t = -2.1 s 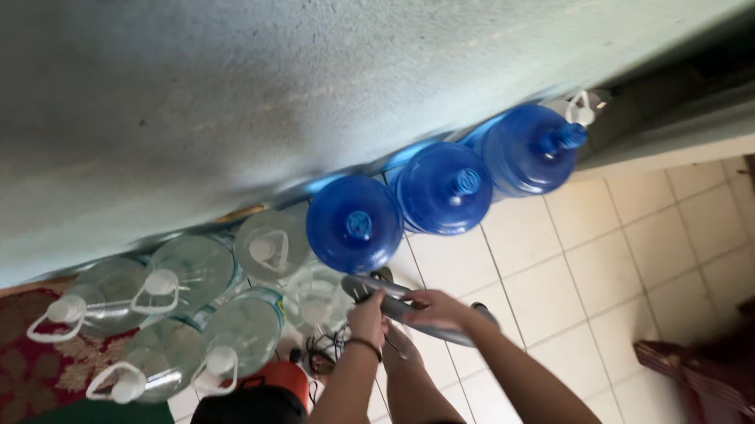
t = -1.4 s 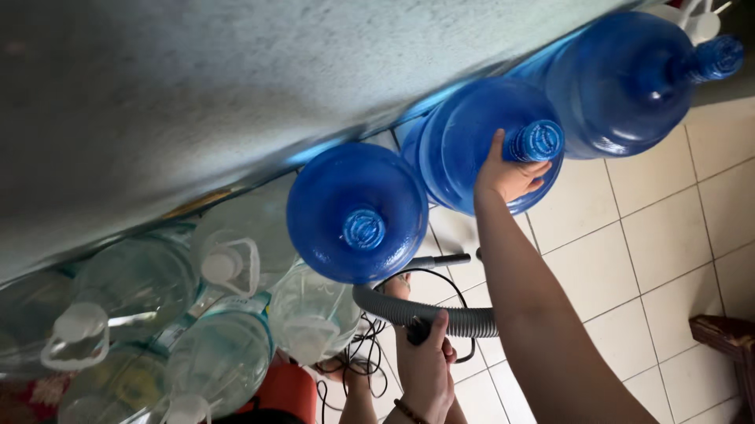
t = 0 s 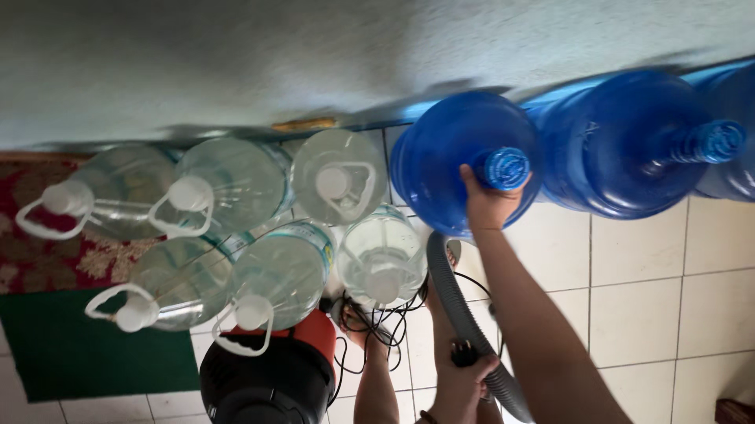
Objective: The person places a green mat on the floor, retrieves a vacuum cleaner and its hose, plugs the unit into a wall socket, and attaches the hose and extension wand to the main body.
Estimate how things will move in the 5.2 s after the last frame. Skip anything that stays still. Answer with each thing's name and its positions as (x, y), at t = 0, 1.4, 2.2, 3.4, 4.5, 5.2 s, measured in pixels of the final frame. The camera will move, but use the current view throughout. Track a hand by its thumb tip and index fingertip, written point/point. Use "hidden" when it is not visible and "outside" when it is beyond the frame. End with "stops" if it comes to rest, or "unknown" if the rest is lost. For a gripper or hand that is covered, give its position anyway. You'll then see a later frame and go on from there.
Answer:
grey ribbed vacuum hose: (466, 330) (481, 264) (479, 352) (475, 298) (470, 277) outside
black power cord with plug: (377, 324) (362, 319) (366, 322) (372, 302) (306, 134) (372, 311)
large blue water jug: (468, 163) (481, 184) stops
clear water bottle with white handle: (339, 177) (339, 177) (364, 171) (366, 165) stops
left hand: (496, 358)/(478, 340) (501, 357)/(481, 347) (500, 370)/(485, 359) (281, 169)/(268, 165) (298, 139)/(294, 142) (379, 337)/(378, 328)
right hand: (463, 169)/(510, 154) (403, 239)/(415, 204) (367, 210)/(392, 201) (467, 313)/(469, 293) (488, 316)/(486, 283) outside

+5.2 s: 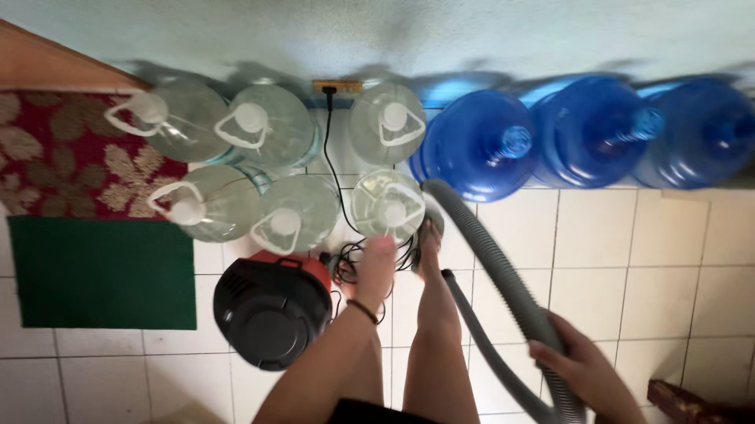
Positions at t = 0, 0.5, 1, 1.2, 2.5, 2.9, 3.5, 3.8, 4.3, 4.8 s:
grey ribbed vacuum hose: (537, 330) outside outside outside outside (27, 320) (61, 270) (63, 270) (74, 268) (79, 267)
black and red vacuum cleaner: (271, 309) (271, 309) (271, 309) (271, 309) (266, 306) (271, 303) (263, 302) (262, 301) (258, 302) (255, 301)
left hand: (393, 245)/(391, 241) (443, 383)/(439, 389) outside outside (129, 336)/(138, 323) (195, 273)/(206, 269) (215, 271)/(223, 270) (216, 273)/(226, 270) stops
right hand: (525, 338)/(532, 314) outside outside outside (255, 338)/(268, 320) (257, 309)/(281, 291) (252, 313)/(273, 296) (251, 313)/(272, 296) (248, 313)/(272, 296) (244, 312)/(269, 296)

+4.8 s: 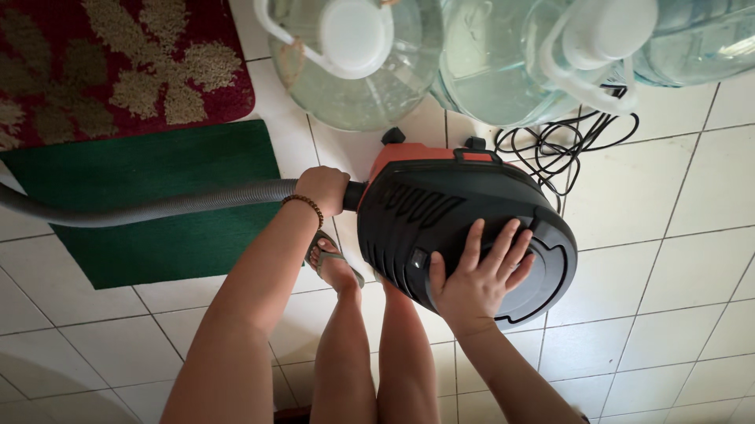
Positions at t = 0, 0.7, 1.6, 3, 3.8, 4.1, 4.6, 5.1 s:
grey ribbed vacuum hose: (136, 213) (141, 209) outside stops
black and red vacuum cleaner: (462, 233) (465, 241) outside hidden hidden hidden hidden hidden
left hand: (334, 200)/(340, 189) (351, 189)/(351, 188) outside outside outside outside outside outside
right hand: (436, 253)/(481, 221) (437, 252)/(483, 220) outside outside outside outside outside outside

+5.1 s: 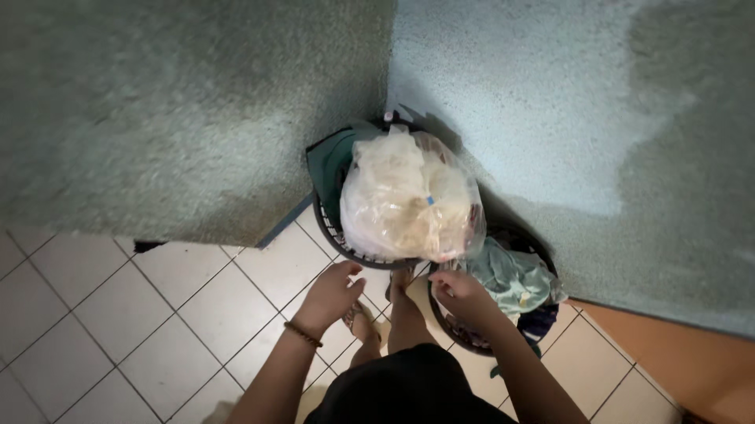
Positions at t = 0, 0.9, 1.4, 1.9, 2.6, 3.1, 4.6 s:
clear plastic bag of white stuffing: (409, 198) (411, 200) (410, 202) (404, 196) (333, 233) (302, 259) (328, 255)
left hand: (362, 282)/(358, 270) (399, 190)/(388, 165) (436, 219)/(419, 184) (421, 211)/(409, 198) (314, 261)/(309, 234) (292, 272)/(287, 257) (352, 246)/(348, 234)
right hand: (433, 286)/(432, 275) (401, 224)/(406, 206) (477, 193)/(476, 189) (480, 223)/(476, 221) (428, 235)/(423, 234) (411, 245)/(408, 247) (367, 164)/(372, 158)

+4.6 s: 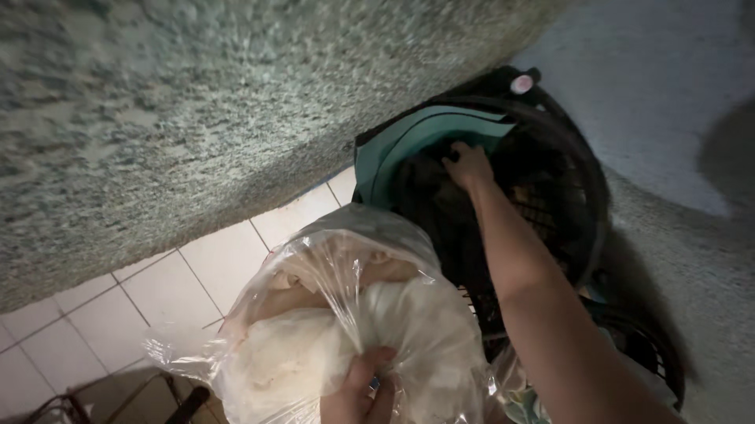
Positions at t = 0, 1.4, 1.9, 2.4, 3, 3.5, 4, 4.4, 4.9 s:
clear plastic bag of white stuffing: (348, 330) (485, 314) (512, 242) (512, 242) (512, 242) (512, 242) hidden hidden hidden
left hand: (387, 379)/(385, 355) outside/(622, 416) outside outside outside outside outside outside outside

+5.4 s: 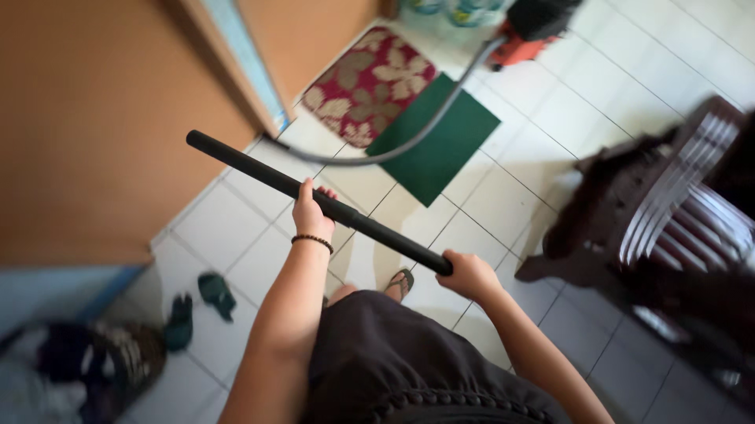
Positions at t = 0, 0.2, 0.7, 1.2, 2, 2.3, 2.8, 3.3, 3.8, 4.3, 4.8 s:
grey ribbed vacuum hose: (401, 150) (401, 150) (401, 150) (413, 148) (413, 136) (396, 110) (432, 48) (494, 41) (543, 59) (598, 54) (683, 67)
black and red vacuum cleaner: (533, 26) (533, 26) (533, 26) (533, 26) (533, 26) (533, 26) (533, 26) (533, 26) (533, 26) outside outside
black vacuum extension tube: (274, 178) (251, 202) (318, 213) (305, 213) (313, 205) (308, 202) (326, 162) (436, 61) (493, 29) (491, 29) outside
black vacuum extension tube: (407, 247) (374, 225) (255, 219) (245, 239) (254, 231) (242, 227) (255, 164) (373, 50) outside outside outside
left hand: (310, 181)/(316, 189) (313, 201)/(320, 206) (297, 205)/(302, 208) (289, 217)/(295, 216) (295, 210)/(300, 209) (288, 205)/(295, 203) (302, 153)/(306, 157) (412, 43)/(415, 50) (482, 2)/(473, 14) (494, 10)/(473, 22) outside
right hand: (438, 277)/(444, 267) (415, 244)/(413, 233) (354, 179)/(354, 184) (354, 169)/(354, 167) (335, 166)/(330, 155) (317, 130)/(315, 124) (376, 61)/(377, 49) (533, 70)/(531, 65) (607, 59)/(604, 66) (605, 42)/(612, 50) (640, 14)/(628, 16)

